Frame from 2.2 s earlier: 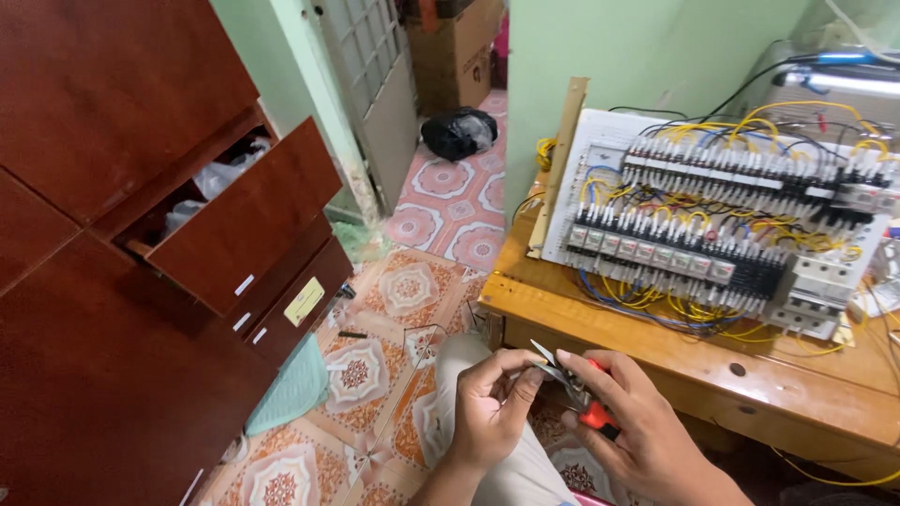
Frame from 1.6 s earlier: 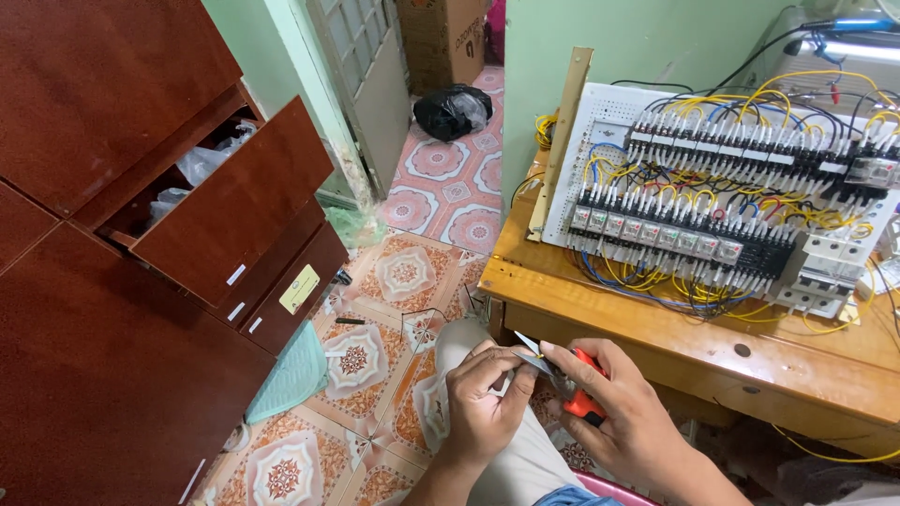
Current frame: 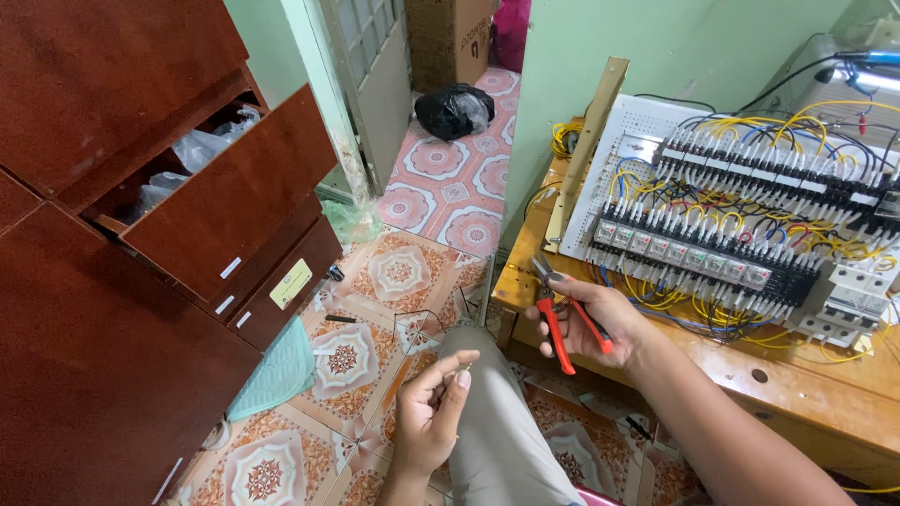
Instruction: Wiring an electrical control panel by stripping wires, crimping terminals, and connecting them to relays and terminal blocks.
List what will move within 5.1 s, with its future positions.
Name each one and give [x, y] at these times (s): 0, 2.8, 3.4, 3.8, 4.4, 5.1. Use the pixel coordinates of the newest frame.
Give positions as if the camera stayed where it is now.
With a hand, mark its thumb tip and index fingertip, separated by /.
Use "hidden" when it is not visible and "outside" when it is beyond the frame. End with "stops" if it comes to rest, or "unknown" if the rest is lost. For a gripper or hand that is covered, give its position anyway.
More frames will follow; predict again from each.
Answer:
red-handled wire snips: [560, 309] outside stops
short yellow wire: hidden hidden hidden hidden [899, 462] outside
right hand: [551, 286]/[558, 289] outside outside outside outside outside

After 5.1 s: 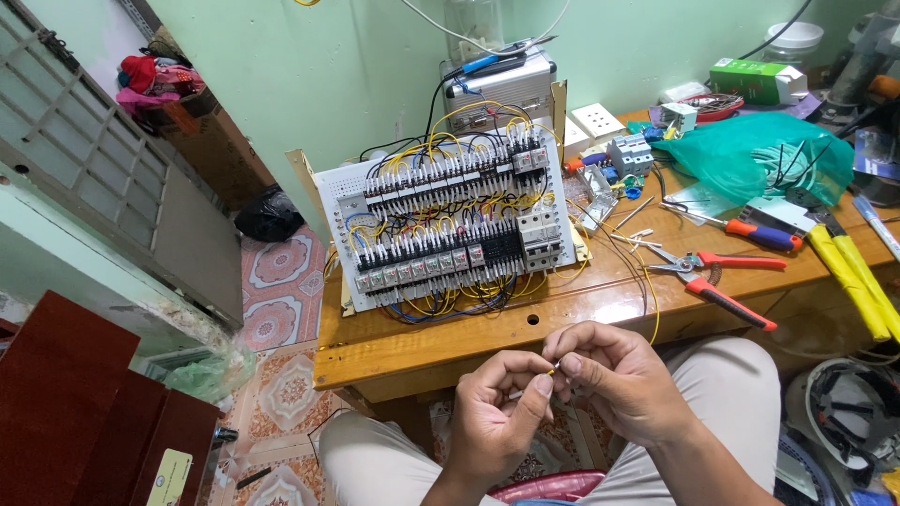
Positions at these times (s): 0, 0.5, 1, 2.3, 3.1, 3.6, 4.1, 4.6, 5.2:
yellow-handled crimping tool: [841, 261] [841, 261] [841, 261] [713, 328] [577, 387] [575, 390] [566, 379] [561, 388] [587, 398]
short yellow wire: [547, 375] [552, 375] [589, 389] [475, 412] [451, 444] [454, 448] [460, 425] hidden hidden
small metal crimp terminal: [557, 365] [559, 371] [593, 383] [463, 371] hidden hidden hidden hidden hidden
left hand: [548, 379]/[552, 374] [549, 376]/[554, 352] [587, 396]/[599, 376] [462, 388]/[468, 366] [470, 433]/[486, 405] [474, 441]/[489, 412] [479, 415]/[489, 389] [487, 408]/[497, 385] [524, 405]/[529, 380]
right hand: [566, 364]/[559, 355] [567, 375]/[564, 367] [608, 383]/[621, 335] [695, 390]/[692, 396] [636, 409]/[576, 342] [646, 400]/[582, 345] [611, 388]/[583, 343] [606, 399]/[586, 380] [613, 409]/[629, 409]

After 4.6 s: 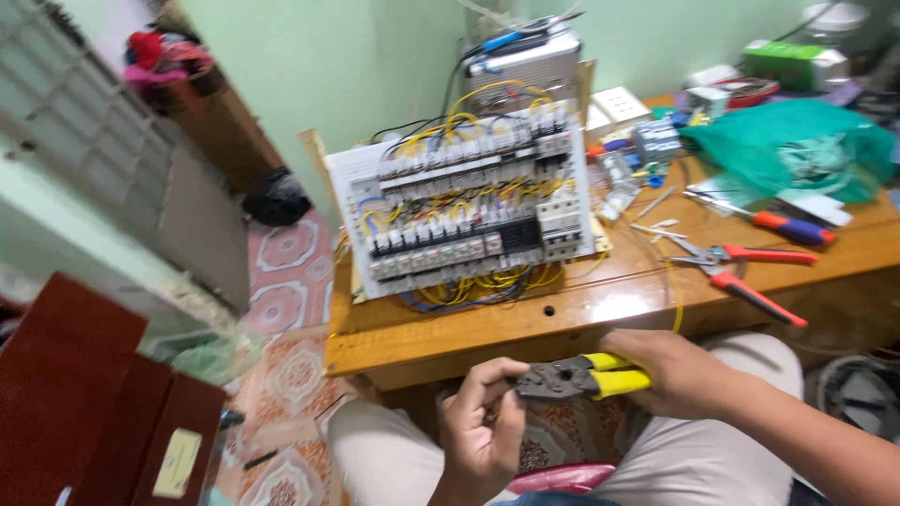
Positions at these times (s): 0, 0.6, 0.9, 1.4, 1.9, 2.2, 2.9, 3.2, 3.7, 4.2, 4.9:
yellow-handled crimping tool: [586, 375] [609, 386] [608, 408] [672, 430] outside [897, 247] outside stops
short yellow wire: hidden hidden hidden [558, 396] [482, 379] [484, 363] [532, 368] [526, 385] [536, 385] [545, 387] [561, 389]
small metal crimp terminal: hidden hidden hidden [566, 387] [500, 362] [500, 355] [563, 357] [543, 379] [551, 382] [558, 382] [530, 366]
left hand: [514, 393]/[524, 370] [552, 391]/[556, 366] [539, 390]/[551, 374] [556, 394]/[558, 363] [478, 379]/[493, 360] [477, 369]/[475, 353] [521, 377]/[510, 355] [528, 386]/[519, 354] [534, 387]/[543, 352] [546, 383]/[547, 384] [559, 390]/[558, 399]
right hand: [628, 387]/[608, 367] [632, 398]/[650, 398] [627, 439]/[611, 406] [685, 472]/[658, 445] outside [895, 301]/outside [618, 374]/[607, 339] [553, 379]/[550, 370] [561, 385]/[561, 377] [566, 383]/[567, 378] [573, 387]/[571, 387]

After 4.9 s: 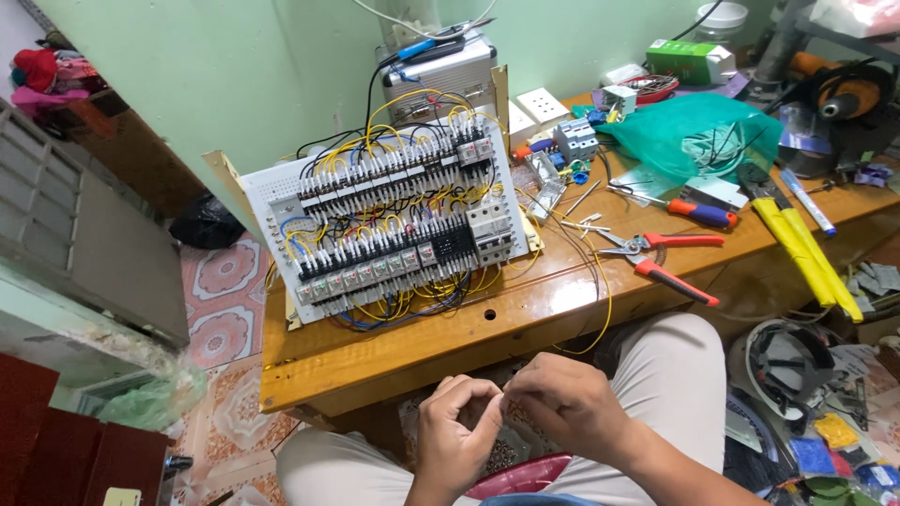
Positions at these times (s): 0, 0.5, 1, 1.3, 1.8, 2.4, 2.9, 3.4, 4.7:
short yellow wire: [502, 395] [485, 405] [490, 415] [486, 407] [518, 386] [457, 398] [416, 431] [472, 360] hidden
small metal crimp terminal: [472, 375] [455, 366] [433, 372] [429, 372] hidden hidden hidden hidden hidden
small white wire sleeve: hidden hidden hidden hidden hidden hidden hidden [563, 294] [730, 159]
left hand: [501, 395]/[501, 404] [462, 373]/[465, 362] [443, 377]/[445, 373] [440, 376]/[440, 370] [522, 400]/[519, 394] [458, 406]/[466, 409] [420, 437]/[427, 436] [468, 372]/[479, 361] unknown
right hand: [513, 392]/[510, 392] [502, 424]/[495, 399] [541, 393]/[533, 386] [532, 392]/[532, 392] [515, 380]/[516, 377] [608, 217]/[605, 215] [596, 215]/[597, 217] [569, 295]/[563, 284] [737, 162]/[738, 152]

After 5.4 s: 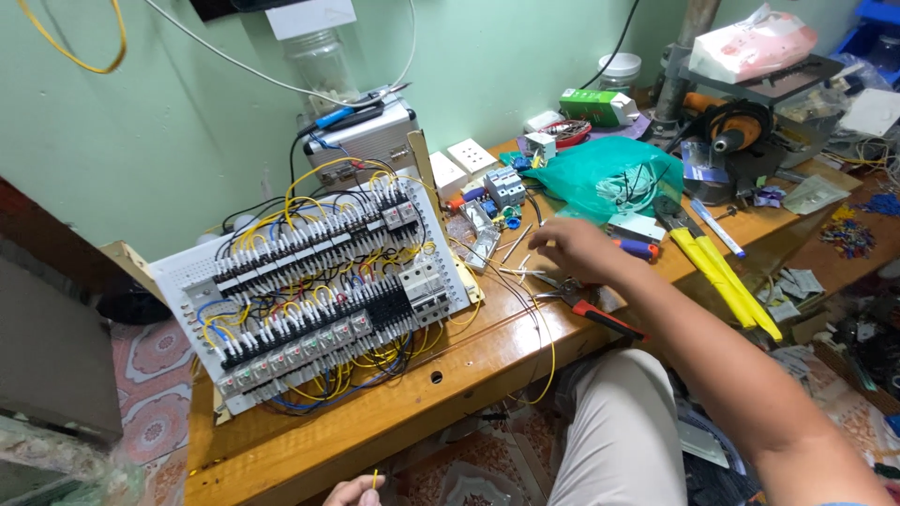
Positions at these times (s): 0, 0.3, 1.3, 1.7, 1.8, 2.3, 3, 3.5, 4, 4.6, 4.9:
red-handled wire snips: [585, 302] [585, 302] [585, 302] [585, 302] [585, 302] [585, 302] [585, 302] [578, 300] [600, 321] outside outside
short yellow wire: hidden [353, 493] [447, 425] [457, 447] [463, 447] [484, 463] [411, 462] [384, 502] outside outside outside
small white wire sleeve: hidden [521, 267] [465, 409] [469, 435] [475, 440] [488, 454] hidden hidden hidden hidden hidden
right hand: [537, 249]/[532, 248] [521, 263]/[522, 263] [478, 408]/[470, 388] [489, 426]/[488, 430] [490, 434]/[487, 430] [497, 436]/[498, 439] [550, 257]/[547, 247] [595, 326]/[581, 272] [611, 364]/[587, 292] outside/[373, 485] outside/[364, 505]

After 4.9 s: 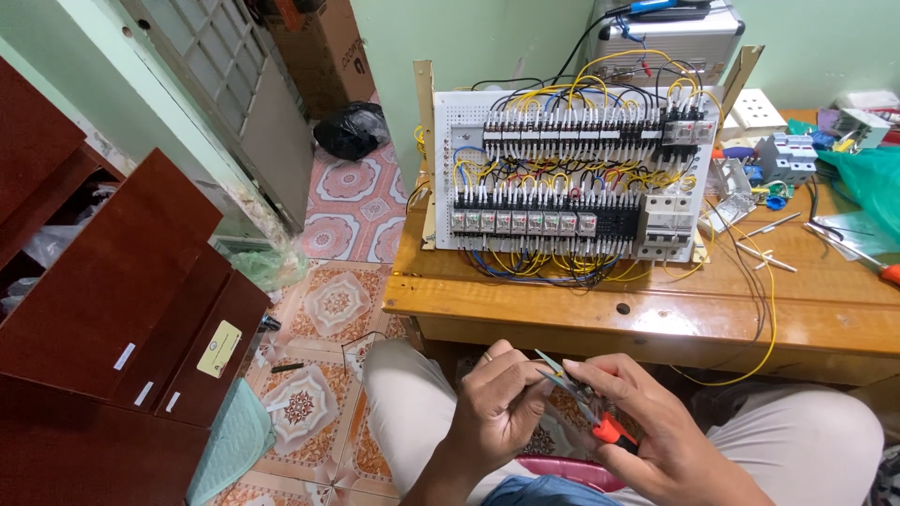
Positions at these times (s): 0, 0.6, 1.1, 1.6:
red-handled wire snips: [593, 413] [564, 413] [466, 382] [420, 313]
short yellow wire: [554, 374] [531, 377] [448, 392] [370, 444]
left hand: [547, 384]/[553, 383] [527, 390]/[532, 385] [439, 391]/[455, 398] [364, 407]/[384, 394]
right hand: [597, 437]/[567, 368] [569, 433]/[544, 368] [487, 394]/[463, 333] [429, 295]/[425, 292]

